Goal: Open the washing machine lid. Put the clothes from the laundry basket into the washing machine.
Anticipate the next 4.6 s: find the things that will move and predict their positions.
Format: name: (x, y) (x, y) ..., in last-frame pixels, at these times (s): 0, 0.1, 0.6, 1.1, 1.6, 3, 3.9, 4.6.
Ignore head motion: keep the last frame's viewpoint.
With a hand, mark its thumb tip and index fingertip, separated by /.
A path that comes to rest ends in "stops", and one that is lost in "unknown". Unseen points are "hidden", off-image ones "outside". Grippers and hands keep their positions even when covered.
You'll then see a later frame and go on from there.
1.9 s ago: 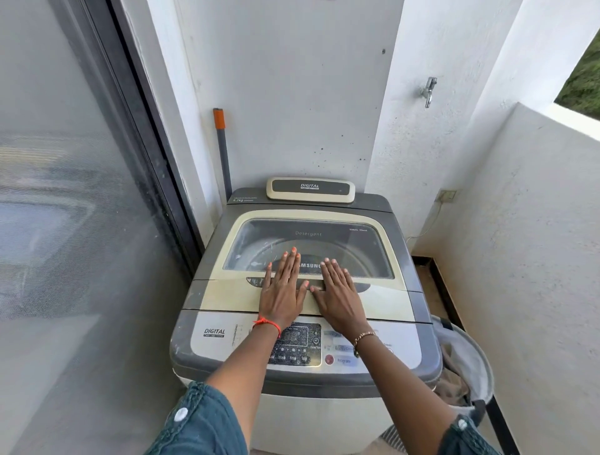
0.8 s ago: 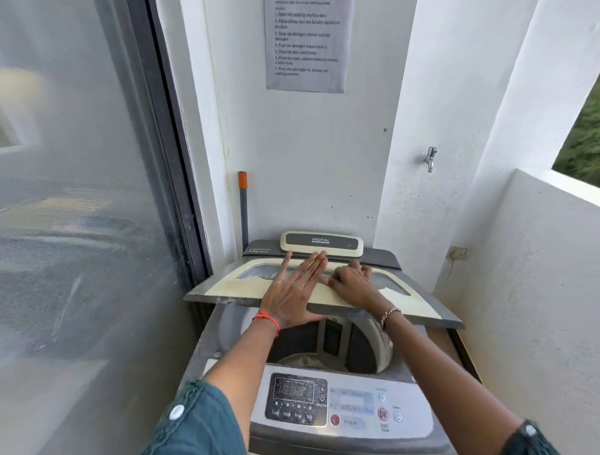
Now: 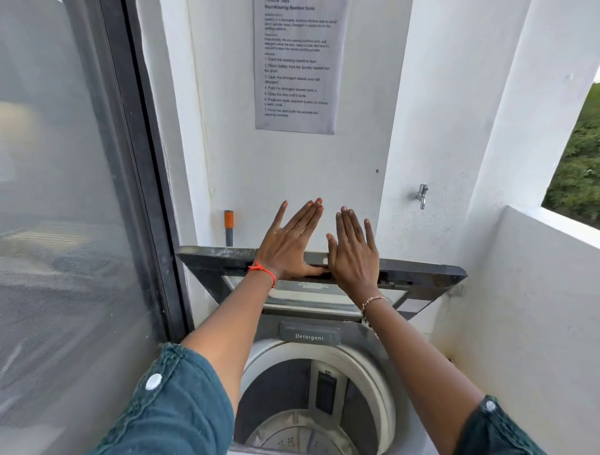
washing machine lid: (319, 286) (319, 279) (318, 257) stops
left hand: (330, 264)/(316, 207) (330, 254)/(317, 199) (329, 220)/(299, 178) (317, 221)/(305, 192) (322, 225)/(305, 191) (417, 335)/(402, 278) outside outside
right hand: (331, 233)/(343, 219) (332, 224)/(342, 212) (332, 211)/(336, 200) (340, 214)/(336, 196) (334, 216)/(337, 193) (430, 335)/(447, 300) outside outside

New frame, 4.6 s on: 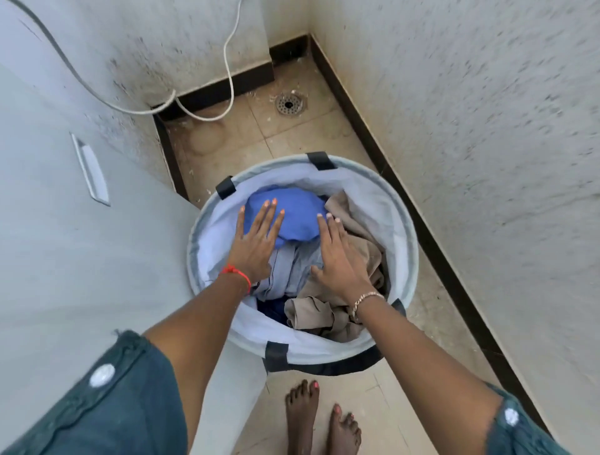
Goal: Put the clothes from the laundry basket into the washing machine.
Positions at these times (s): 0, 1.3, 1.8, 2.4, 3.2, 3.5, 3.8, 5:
bunch of blue clothes: (289, 214) (275, 226) (287, 229) (304, 193) hidden hidden hidden hidden
left hand: (262, 261)/(274, 214) (286, 245)/(283, 204) (259, 234)/(288, 197) (238, 195)/(280, 146) unknown
right hand: (312, 261)/(323, 212) (300, 225)/(289, 200) (315, 234)/(294, 203) (354, 218)/(306, 134) unknown

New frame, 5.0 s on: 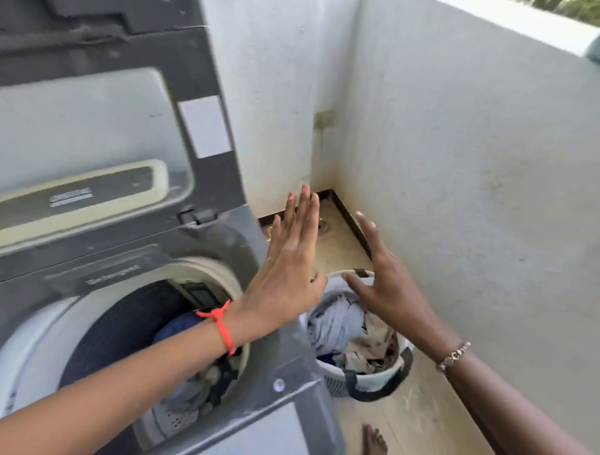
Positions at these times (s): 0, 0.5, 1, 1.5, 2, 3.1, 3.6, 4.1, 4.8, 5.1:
gray-blue shirt: (336, 324) (336, 324) (336, 324) (335, 320) (347, 315) (205, 294) (75, 367) (162, 367) (178, 382) (178, 382)
left hand: (325, 262)/(314, 188) (377, 289)/(371, 255) (340, 342)/(327, 304) (326, 335)/(324, 310) (336, 322)/(339, 305) (174, 248)/(119, 136) (64, 358)/(54, 311) (163, 350)/(151, 314) (203, 327)/(165, 273) (348, 286)/(310, 224)
right hand: (341, 274)/(354, 210) (394, 312)/(400, 283) (351, 331)/(350, 304) (343, 326)/(327, 307) (356, 318)/(345, 300) (269, 259)/(167, 144) (133, 350)/(83, 305) (188, 342)/(162, 315) (182, 312)/(177, 255) (366, 268)/(376, 237)

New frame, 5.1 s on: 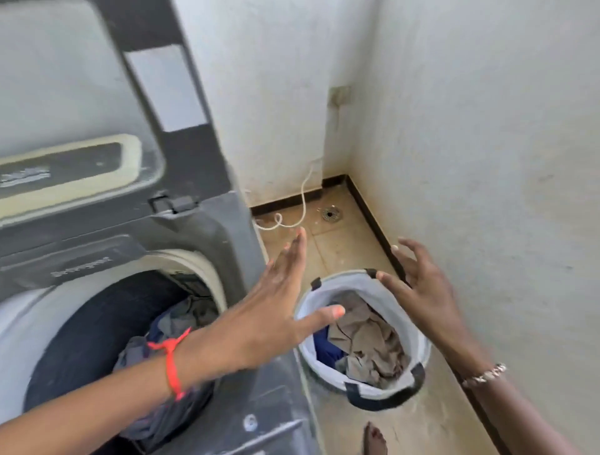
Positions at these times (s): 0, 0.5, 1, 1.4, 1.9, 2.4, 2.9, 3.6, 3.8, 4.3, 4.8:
beige garment: (367, 342) (367, 342) (367, 342) (370, 333) (369, 338) (377, 334) (374, 341) (380, 329) (384, 310) (163, 296) (143, 348)
left hand: (344, 306)/(301, 221) (387, 319)/(397, 280) (345, 375)/(357, 331) (359, 360)/(366, 331) (361, 367)/(364, 336) (367, 354)/(370, 328) (349, 348)/(370, 319) (350, 323)/(356, 296) (350, 280)/(366, 257) (28, 386)/outside (57, 362)/(26, 324)
right hand: (373, 277)/(388, 237) (380, 340)/(403, 309) (349, 369)/(375, 336) (352, 368)/(370, 334) (374, 363)/(367, 342) (380, 355)/(377, 330) (383, 359)/(384, 330) (386, 367)/(391, 311) (384, 364)/(388, 294) (271, 360)/(154, 245) (110, 348)/(35, 328)

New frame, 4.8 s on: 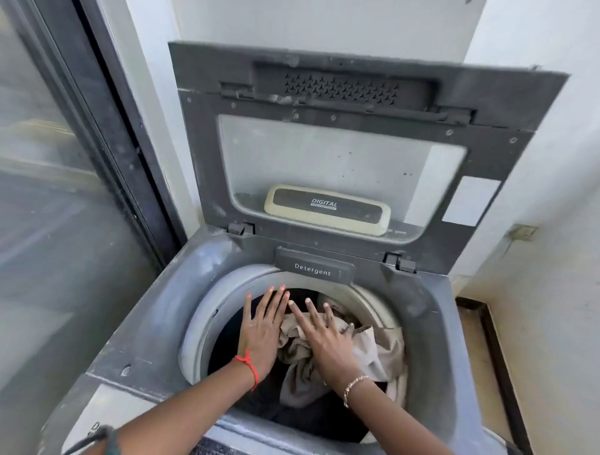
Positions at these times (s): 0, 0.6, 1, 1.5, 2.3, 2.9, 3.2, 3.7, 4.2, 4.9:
navy blue satin curtain: outside outside outside outside outside outside outside outside outside (284, 323)
left hand: (276, 323)/(285, 289) (343, 369)/(338, 305) outside/(591, 334) outside outside outside outside/(471, 451) outside/(588, 414) (475, 261)/(579, 142) (202, 288)/(232, 215)
right hand: (315, 336)/(298, 296) (343, 338)/(346, 292) (591, 430)/outside outside outside outside outside outside outside (305, 286)/(285, 208)

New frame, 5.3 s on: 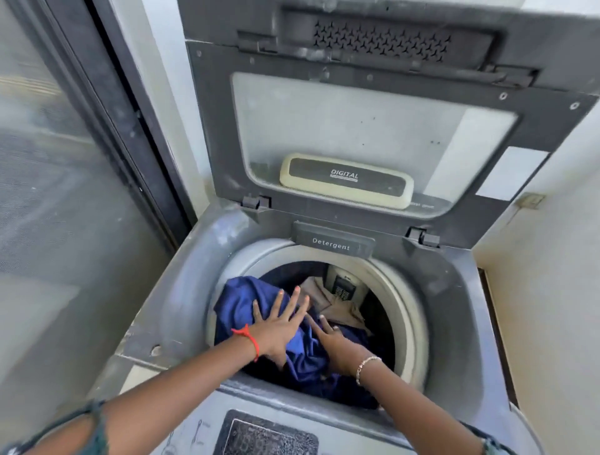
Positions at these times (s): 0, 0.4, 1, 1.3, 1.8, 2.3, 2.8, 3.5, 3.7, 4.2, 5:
navy blue satin curtain: (291, 342) (304, 365) (304, 365) (304, 365) (304, 365) (304, 365) (304, 365) (304, 365) (304, 365) hidden hidden
dark brown satin cloth: (428, 404) (428, 404) (428, 404) (428, 404) (428, 404) (419, 437) (433, 444) outside outside (550, 334) (302, 300)
left hand: (279, 361)/(306, 297) (369, 364)/(368, 283) outside (502, 441)/(520, 427) outside/(433, 430) (397, 452)/(429, 429) (424, 453)/(441, 432) outside/(575, 449) outside (540, 376)/outside (206, 287)/(244, 217)
right hand: (325, 373)/(305, 312) (359, 347)/(364, 287) outside outside/(520, 453) outside/(442, 448) outside/(433, 441) outside/(447, 442) outside outside outside (312, 302)/(278, 231)

